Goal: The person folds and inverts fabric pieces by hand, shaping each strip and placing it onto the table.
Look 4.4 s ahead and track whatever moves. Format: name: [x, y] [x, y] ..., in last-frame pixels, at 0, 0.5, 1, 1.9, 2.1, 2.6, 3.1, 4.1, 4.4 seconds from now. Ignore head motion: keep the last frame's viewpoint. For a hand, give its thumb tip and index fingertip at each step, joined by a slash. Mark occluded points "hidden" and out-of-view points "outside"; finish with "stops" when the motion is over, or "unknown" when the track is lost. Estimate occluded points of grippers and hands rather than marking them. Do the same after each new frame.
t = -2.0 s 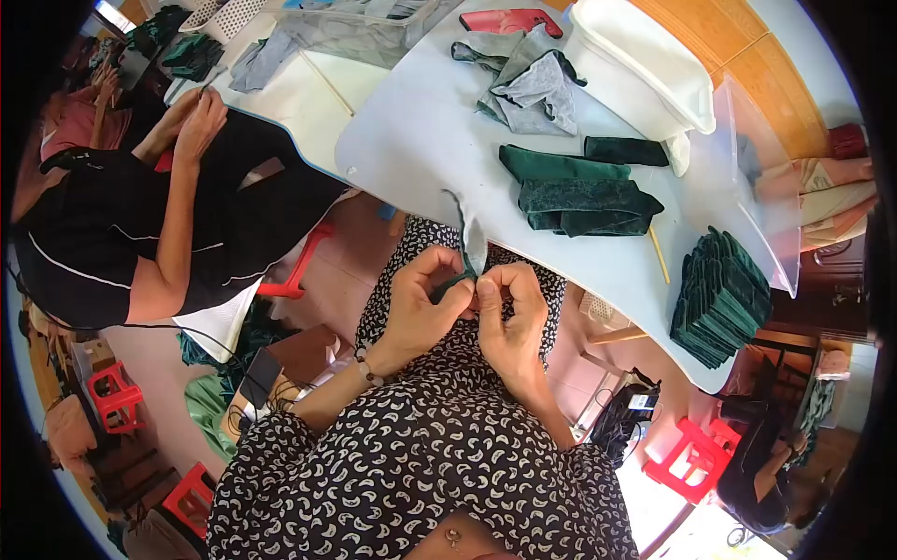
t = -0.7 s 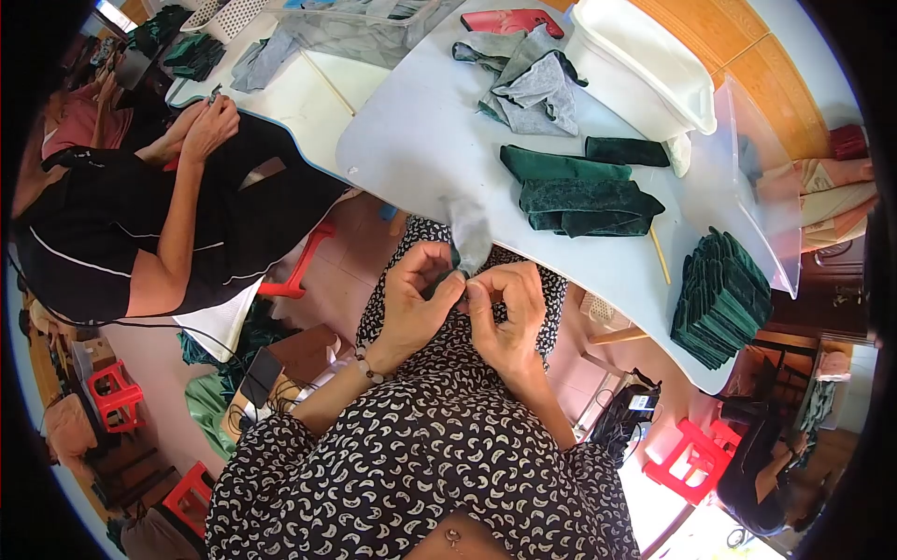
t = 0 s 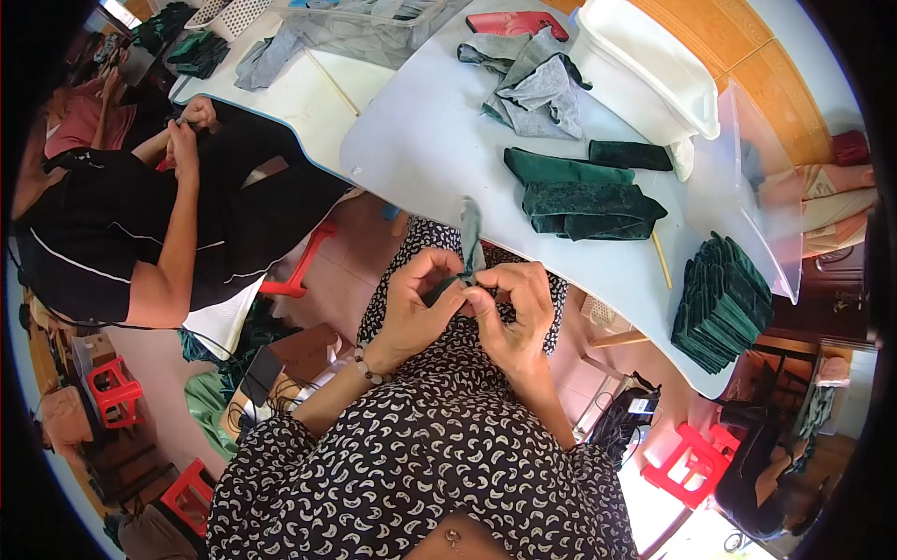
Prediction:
green velvet fabric strip with grey backing: [467, 262] [451, 259] [447, 263] [464, 266] [467, 275] [465, 266] [464, 284] stops
left hand: [465, 284]/[460, 271] [453, 279]/[443, 269] [451, 284]/[439, 273] [459, 285]/[446, 270] [458, 293]/[447, 281] [457, 271]/[452, 254] [470, 289]/[459, 275] stops
right hand: [473, 288]/[485, 279] [466, 279]/[478, 275] [457, 282]/[468, 278] [462, 289]/[476, 284] [465, 296]/[478, 295] [461, 296]/[475, 287] [470, 288]/[482, 284] [468, 297]/[479, 289] [473, 289]/[486, 284]

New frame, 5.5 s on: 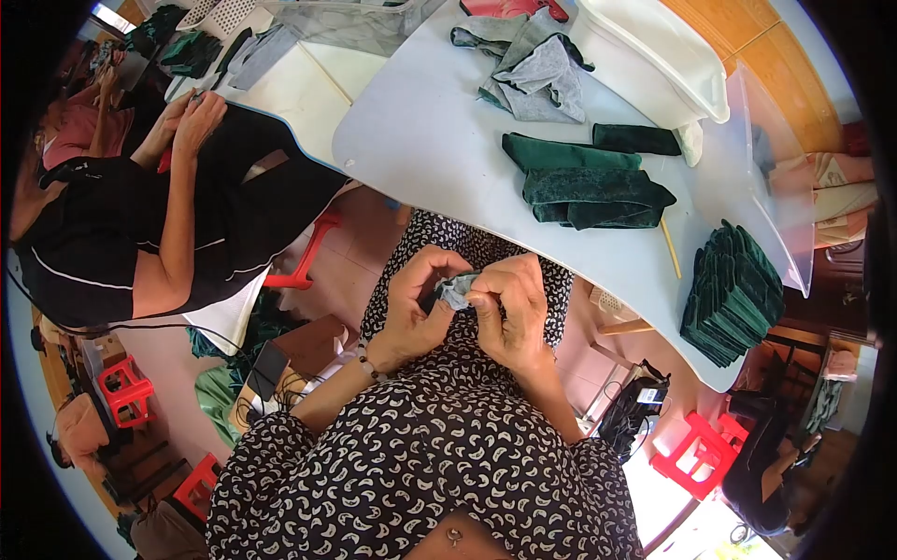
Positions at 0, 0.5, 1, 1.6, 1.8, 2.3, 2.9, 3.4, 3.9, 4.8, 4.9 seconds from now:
green velvet fabric strip with grey backing: [454, 288] [449, 292] [451, 285] [459, 267] [465, 271] [464, 270] [467, 286] [466, 283] [475, 275] stops
left hand: [464, 291]/[457, 272] [456, 293]/[455, 277] [455, 289]/[453, 269] [468, 272]/[457, 257] [472, 271]/[465, 259] [470, 283]/[466, 273] [471, 285]/[476, 280] [464, 274]/[475, 273] [473, 277]/[475, 275] [421, 274]/[424, 272] [435, 275]/[438, 275]
right hand: [468, 288]/[478, 286] [464, 291]/[473, 274] [471, 283]/[485, 272] [481, 273]/[483, 275] [480, 267]/[480, 269] [497, 261]/[492, 266] [479, 256]/[473, 267] [474, 281]/[488, 276] [488, 270]/[497, 270] [533, 274]/[514, 282] [530, 271]/[513, 277]

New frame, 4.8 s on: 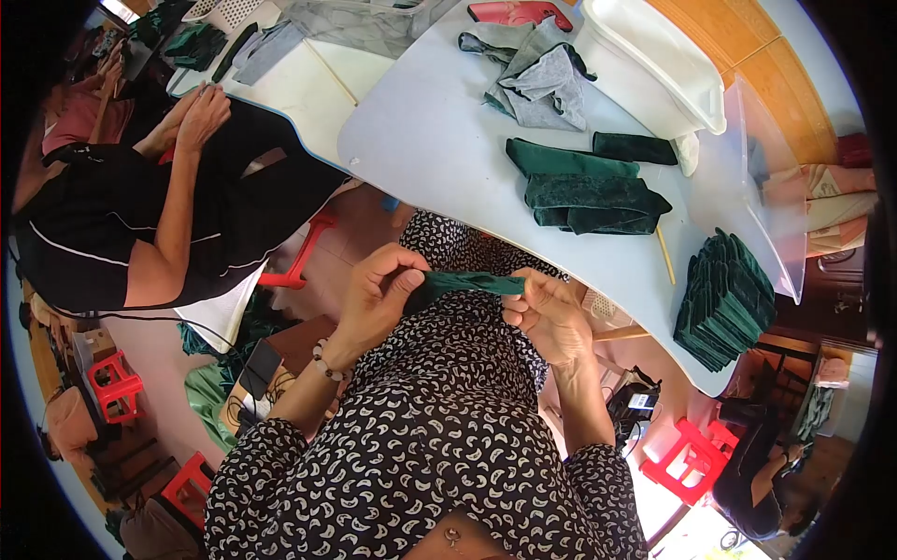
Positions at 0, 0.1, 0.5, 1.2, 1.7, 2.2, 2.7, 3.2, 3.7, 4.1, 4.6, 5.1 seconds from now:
green velvet fabric strip with grey backing: [471, 283] [476, 281] [473, 287] [493, 296] [511, 304] [515, 292] [516, 287] [513, 280] [506, 270] [501, 285] [499, 301] [534, 292]
left hand: [422, 274]/[425, 272] [436, 275]/[438, 275] [459, 257]/[465, 278] [456, 280]/[456, 285] [507, 304]/[508, 293] [509, 282]/[508, 273] [508, 297]/[503, 295] [510, 294]/[501, 290] [511, 299]/[507, 290] [522, 296]/[512, 269] [506, 293]/[498, 287] [491, 315]/[499, 307]
right hand: [533, 276]/[513, 284] [530, 273]/[512, 279] [499, 288]/[504, 261] [570, 266]/[545, 284] [535, 297]/[527, 277] [527, 298]/[524, 293] [535, 284]/[526, 286] [539, 306]/[543, 300] [527, 297]/[530, 291] [514, 304]/[518, 303] [538, 295]/[534, 281] [612, 264]/[598, 266]

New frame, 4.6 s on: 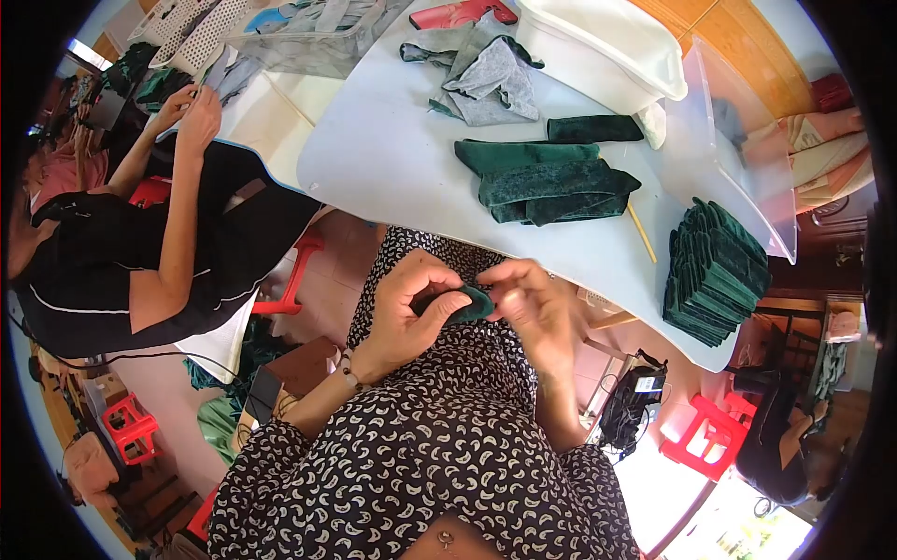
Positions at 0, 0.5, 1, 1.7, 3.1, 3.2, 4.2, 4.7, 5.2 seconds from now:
green velvet fabric strip with grey backing: [462, 302] [500, 289] [486, 280] [557, 178] [550, 171] stops
green velvet fabric strip with grey backing: [499, 69] [499, 69] [499, 69] [499, 69] [453, 211] [444, 225] [455, 264] [461, 282] [446, 283]
left hand: [466, 294]/[457, 289] [454, 317]/[467, 308] [428, 306]/[435, 279] [466, 225]/[459, 181] [412, 227]/[417, 192] [411, 234]/[423, 212] [417, 284]/[407, 262] [439, 292]/[447, 286] [426, 284]/[421, 269]
right hand: [498, 291]/[494, 278] [575, 251]/[561, 255] [572, 251]/[571, 243] [629, 172]/[636, 174] [508, 205]/[504, 210] [495, 236]/[490, 236] [461, 288]/[463, 286] [452, 306]/[459, 304] [434, 302]/[443, 308]

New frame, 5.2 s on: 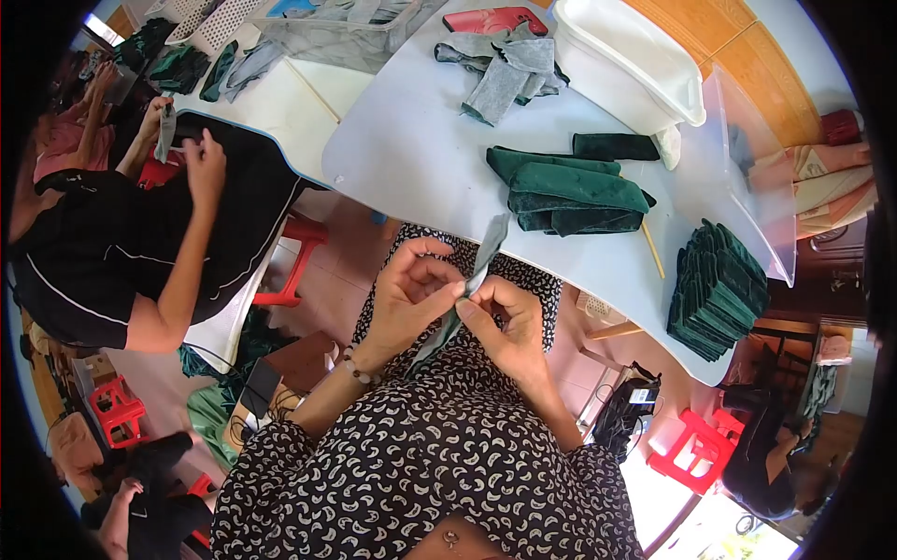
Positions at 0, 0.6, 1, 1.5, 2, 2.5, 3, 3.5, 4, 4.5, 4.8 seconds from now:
green velvet fabric strip with grey backing: [469, 287] [463, 290] [459, 280] [459, 277] [443, 285] [436, 277] [431, 288] [438, 296] [432, 291] stops
left hand: [456, 287]/[452, 272] [461, 303]/[455, 284] [453, 284]/[452, 268] [447, 291]/[439, 278] [442, 287]/[440, 270] [436, 286]/[433, 271] [439, 293]/[429, 278] [443, 298]/[437, 281] [433, 290]/[441, 274] [435, 288]/[431, 272] [436, 287]/[432, 272]
right hand: [461, 305]/[470, 311] [475, 292]/[478, 298] [469, 295]/[479, 295] [461, 293]/[469, 293] [459, 286]/[469, 282] [452, 282]/[458, 277] [447, 293]/[456, 291] [458, 290]/[467, 290] [449, 281]/[457, 262] [445, 289]/[457, 283] [446, 286]/[460, 279]

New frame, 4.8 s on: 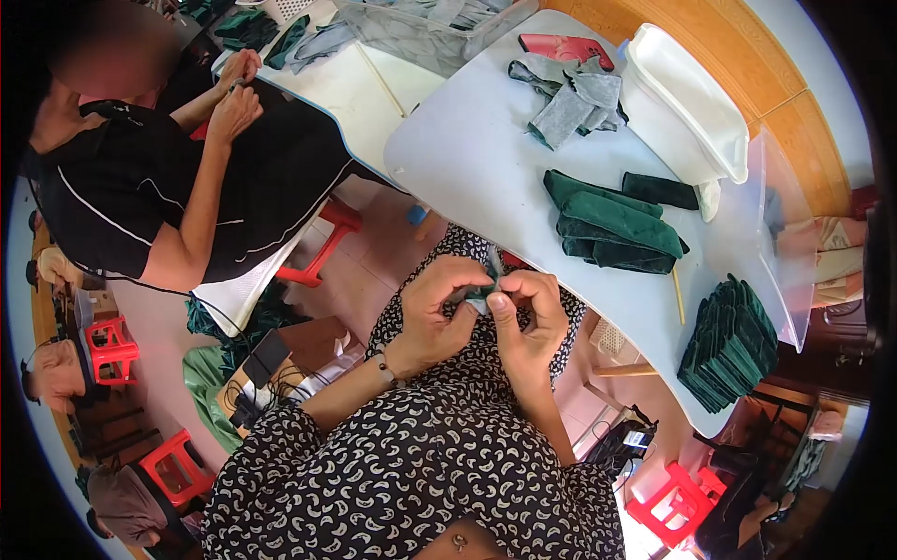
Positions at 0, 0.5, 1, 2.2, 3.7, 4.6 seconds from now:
green velvet fabric strip with grey backing: [482, 293] [481, 287] [486, 294] [492, 302] [506, 305] [487, 313]
left hand: [480, 292]/[480, 277] [476, 294]/[481, 270] [481, 295]/[487, 281] [490, 308]/[493, 290] [505, 316]/[515, 311] [488, 301]/[481, 275]
right hand: [491, 293]/[505, 289] [490, 290]/[499, 287] [502, 294]/[515, 285] [497, 313]/[506, 308] [523, 286]/[515, 291] [526, 301]/[527, 307]

